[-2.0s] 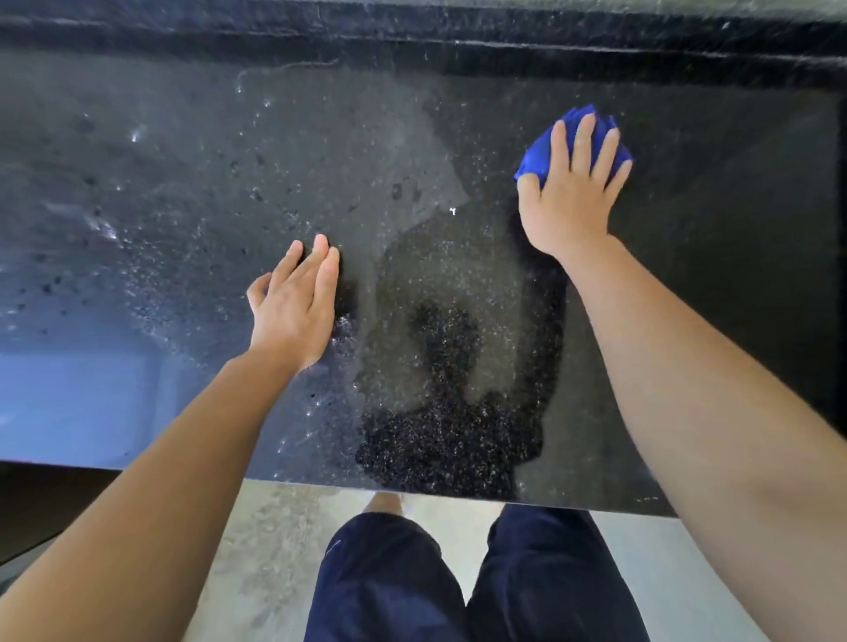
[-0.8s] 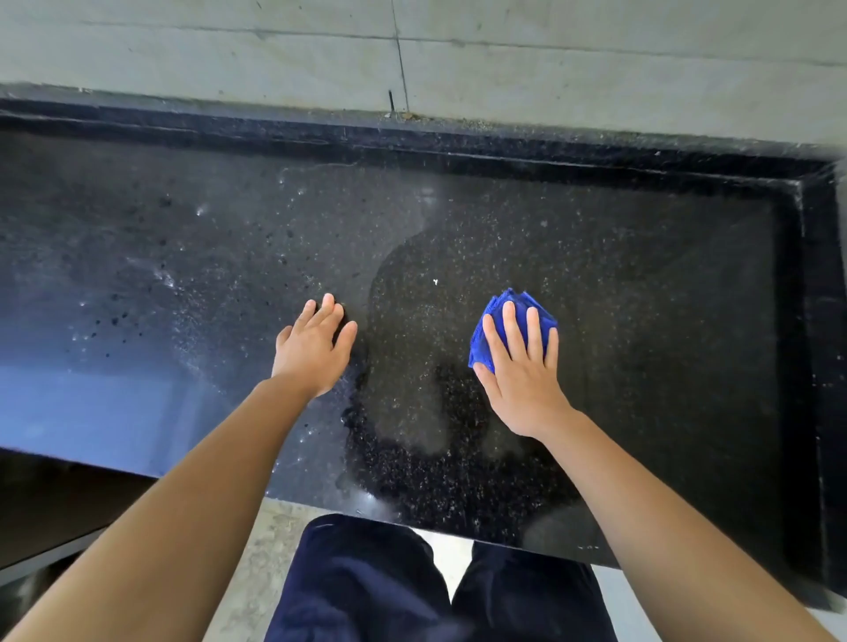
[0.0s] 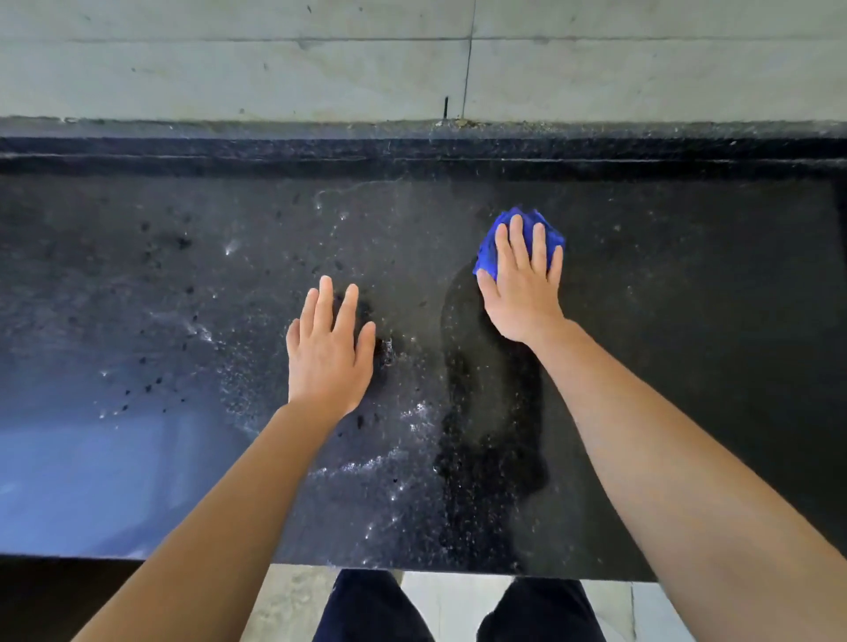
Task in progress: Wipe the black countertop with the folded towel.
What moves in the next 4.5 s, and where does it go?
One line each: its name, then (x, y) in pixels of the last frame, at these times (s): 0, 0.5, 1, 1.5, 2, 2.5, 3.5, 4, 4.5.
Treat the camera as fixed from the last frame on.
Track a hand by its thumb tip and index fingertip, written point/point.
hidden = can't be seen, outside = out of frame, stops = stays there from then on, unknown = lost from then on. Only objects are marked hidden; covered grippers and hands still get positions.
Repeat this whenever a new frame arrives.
folded blue towel: (520, 246) (600, 212) (419, 194) (477, 187) (467, 213) (289, 210) (392, 202) (403, 303) (325, 327)
left hand: (364, 327)/(347, 292) (384, 291)/(351, 256) (383, 290)/(351, 255) (383, 287)/(351, 253) (319, 305)/(280, 264) (324, 325)/(274, 275) (323, 324)/(273, 274) (302, 353)/(265, 319) (246, 389)/(214, 363)
right hand: (484, 270)/(507, 229) (566, 235)/(594, 200) (392, 225)/(397, 186) (445, 211)/(460, 173) (448, 228)/(461, 191) (281, 239)/(277, 198) (384, 225)/(381, 191) (407, 329)/(391, 296) (328, 372)/(316, 329)

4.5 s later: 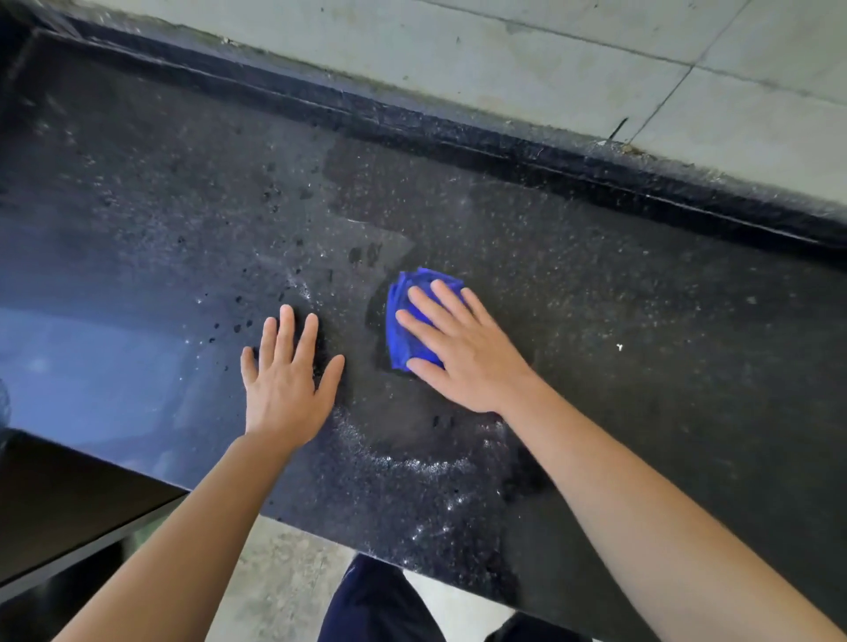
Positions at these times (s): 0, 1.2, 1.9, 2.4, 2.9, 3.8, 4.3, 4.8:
folded blue towel: (425, 318) (508, 414) (424, 399) (669, 448) (636, 564) (496, 529) (387, 512) (496, 396)
left hand: (334, 357)/(305, 321) (364, 414)/(339, 374) (338, 452)/(333, 420) (363, 491)/(351, 451) (405, 563)/(382, 510) (306, 533)/(293, 482) (303, 534)/(294, 482) (282, 498)/(268, 449)
right hand: (418, 363)/(412, 316) (486, 459)/(485, 407) (409, 451)/(403, 396) (633, 472)/(654, 426) (620, 624)/(603, 549) (468, 580)/(471, 514) (358, 568)/(361, 508) (462, 424)/(482, 379)

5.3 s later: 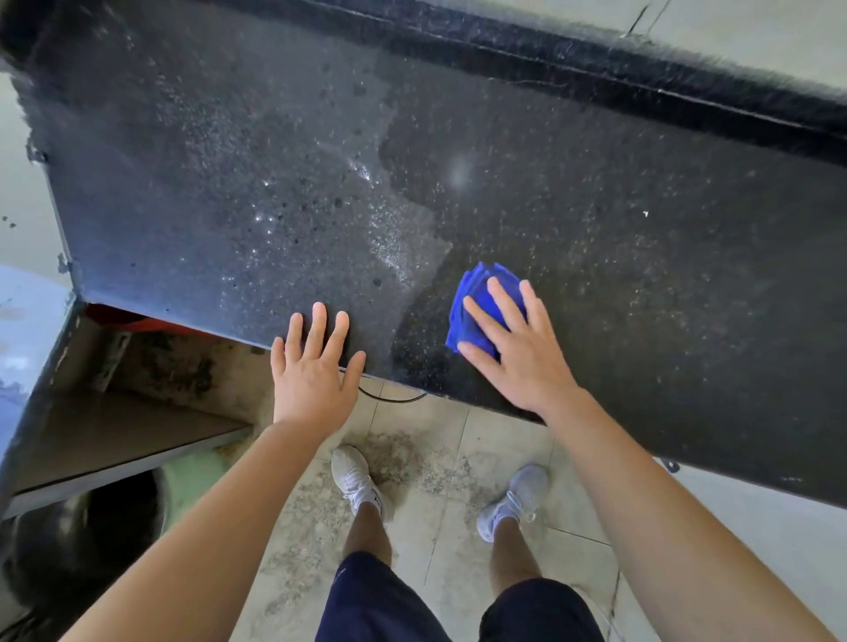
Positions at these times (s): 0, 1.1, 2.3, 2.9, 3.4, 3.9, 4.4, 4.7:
folded blue towel: (486, 308) (381, 286) (399, 169) (388, 199) (475, 274) (485, 342) (171, 287) (371, 248)
left hand: (356, 352)/(338, 315) (294, 310)/(276, 277) (255, 305)/(240, 265) (252, 306)/(240, 265) (254, 307)/(240, 268) (248, 305)/(242, 265) (110, 277)/(114, 241) (148, 278)/(161, 253)
right hand: (465, 347)/(471, 305) (366, 327)/(365, 294) (370, 188)/(391, 158) (364, 226)/(380, 200) (457, 309)/(460, 277) (447, 358)/(480, 340) (145, 322)/(157, 279) (345, 267)/(371, 232)

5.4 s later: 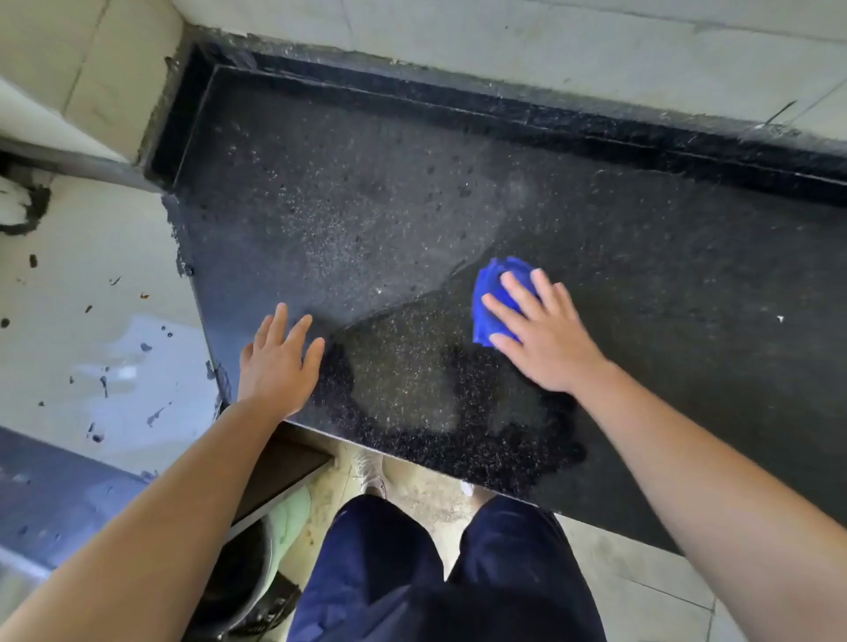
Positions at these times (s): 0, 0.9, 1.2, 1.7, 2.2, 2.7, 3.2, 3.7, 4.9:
folded blue towel: (507, 300) (496, 259) (477, 226) (555, 185) (456, 236) (341, 151) (514, 152) (426, 220) (498, 213)
left hand: (315, 342)/(304, 317) (327, 290)/(314, 256) (331, 293)/(317, 259) (328, 292)/(316, 258) (308, 262)/(292, 229) (308, 249)/(286, 216) stops
right hand: (499, 340)/(496, 308) (483, 283)/(493, 251) (453, 245)/(467, 227) (527, 195)/(556, 172) (446, 266)/(450, 235) (318, 176)/(331, 151) (477, 165)/(512, 151) (419, 248)/(423, 219) (464, 229)/(486, 209)

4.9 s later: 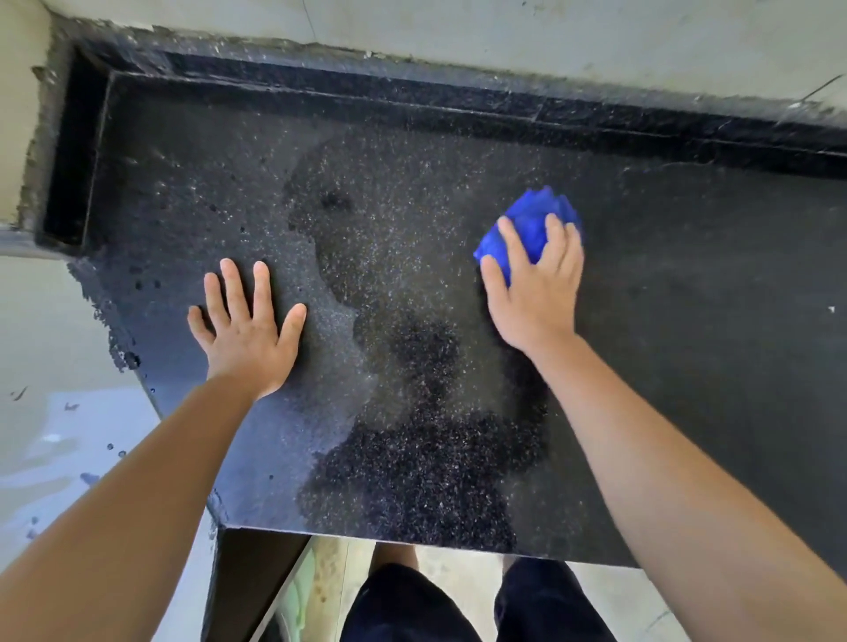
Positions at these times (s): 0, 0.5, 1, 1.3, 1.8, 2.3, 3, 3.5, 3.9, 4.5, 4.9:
folded blue towel: (528, 233) (419, 249) (238, 392) (385, 189) (347, 187) (246, 176) (117, 129) (122, 112) (162, 132) (139, 114) (182, 105)
left hand: (296, 306)/(256, 267) (241, 336)/(208, 294) (180, 324)/(139, 287) (180, 317)/(151, 277) (172, 314)/(150, 277) (182, 316)/(158, 284) stops
right hand: (491, 258)/(508, 228) (408, 278)/(411, 240) (255, 419)/(232, 385) (361, 201)/(387, 177) (336, 215)/(355, 183) (246, 209)/(249, 173) (112, 166)/(109, 126) (111, 140)/(113, 98) (158, 161)/(158, 118) (132, 142)/(135, 96) (195, 127)/(191, 79)

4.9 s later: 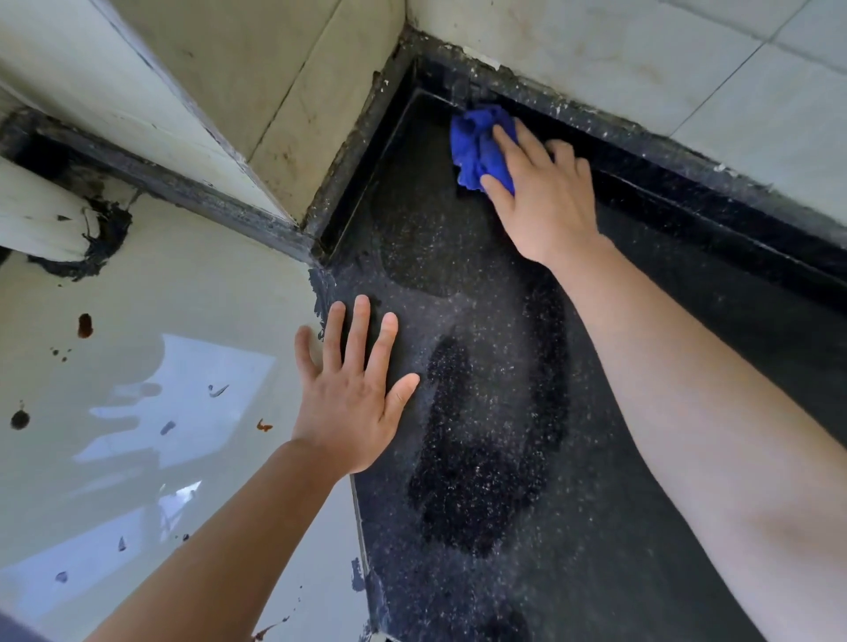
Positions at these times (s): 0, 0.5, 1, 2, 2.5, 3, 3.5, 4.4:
folded blue towel: (484, 148) (426, 93) (612, 203) (489, 246) (413, 412) (383, 373) (375, 267) (395, 449)
left hand: (408, 370)/(387, 317) (408, 370)/(385, 319) (409, 371)/(384, 321) (370, 405)/(353, 359) (346, 529)/(316, 485) (344, 526)/(315, 480) (337, 524)/(315, 480) (334, 625)/(308, 569)
right hand: (490, 175)/(505, 125) (451, 128)/(447, 109) (599, 219)/(623, 184) (473, 256)/(484, 223) (413, 451)/(400, 395) (374, 405)/(375, 353) (367, 288)/(373, 249) (389, 477)/(388, 424)

